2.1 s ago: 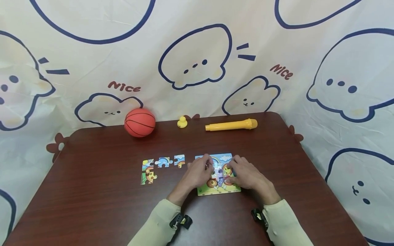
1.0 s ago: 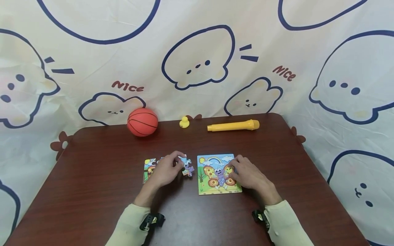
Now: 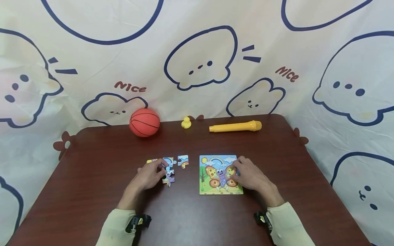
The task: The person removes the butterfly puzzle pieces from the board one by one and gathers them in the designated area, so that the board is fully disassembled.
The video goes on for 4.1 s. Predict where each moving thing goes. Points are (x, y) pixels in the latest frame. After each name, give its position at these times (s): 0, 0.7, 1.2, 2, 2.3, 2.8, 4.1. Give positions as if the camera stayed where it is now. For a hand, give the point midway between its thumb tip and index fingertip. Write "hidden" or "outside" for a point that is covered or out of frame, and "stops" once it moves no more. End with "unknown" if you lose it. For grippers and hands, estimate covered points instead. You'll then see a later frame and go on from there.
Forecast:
left hand: (163, 170) (164, 167) (184, 171) (205, 172) (212, 174) (221, 173) (222, 170)

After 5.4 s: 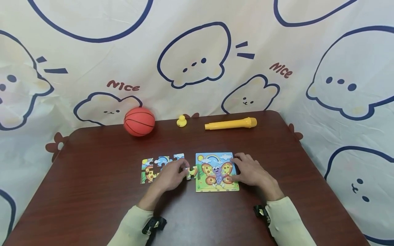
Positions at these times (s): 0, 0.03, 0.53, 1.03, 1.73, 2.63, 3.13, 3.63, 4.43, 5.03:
yellow spotted wing puzzle piece: (191, 172) (190, 172) (181, 173) (179, 174) hidden (178, 173) stops
green grass corner puzzle piece: (204, 184) (204, 184) (204, 184) (204, 184) (204, 184) (204, 184) (204, 184) (204, 184) (206, 182) (190, 181)
left hand: (185, 170) (184, 169) (174, 169) (171, 169) (190, 175) (202, 181) (202, 181) (202, 182) (201, 174) (186, 174)
right hand: (226, 169) (226, 169) (226, 169) (226, 169) (226, 169) (221, 172) (218, 180) stops

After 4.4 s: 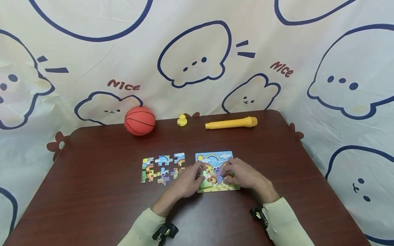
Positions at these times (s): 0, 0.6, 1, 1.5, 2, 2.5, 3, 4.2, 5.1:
green grass corner puzzle piece: (206, 181) (190, 180) (177, 183) (162, 187) (150, 191) (145, 194) stops
left hand: (201, 173) (186, 173) (173, 175) (157, 180) (147, 184) (142, 188) (144, 184) (184, 185) (209, 183)
right hand: (219, 180) (219, 181) (219, 181) (218, 178) (221, 169) stops

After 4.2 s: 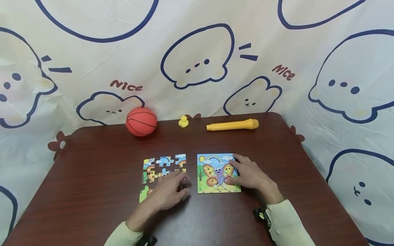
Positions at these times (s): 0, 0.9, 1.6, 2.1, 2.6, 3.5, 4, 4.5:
purple butterfly tail puzzle piece: (219, 185) (219, 185) (219, 185) (219, 185) (215, 183) (190, 188) (178, 191) (170, 190)
left hand: (185, 186) (211, 185) (211, 185) (210, 183) (211, 182) (183, 187) (171, 188) (162, 187)

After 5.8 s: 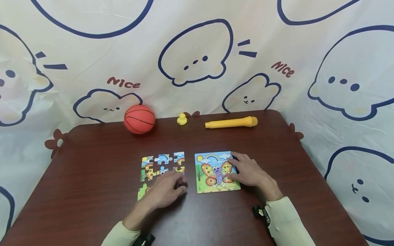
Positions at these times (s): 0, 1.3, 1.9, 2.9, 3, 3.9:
orange wing corner puzzle piece: (231, 183) (231, 183) (231, 183) (219, 182) (214, 183) (184, 188)
left hand: (182, 186) (218, 182) (221, 183) (215, 175) (210, 176) (180, 182)

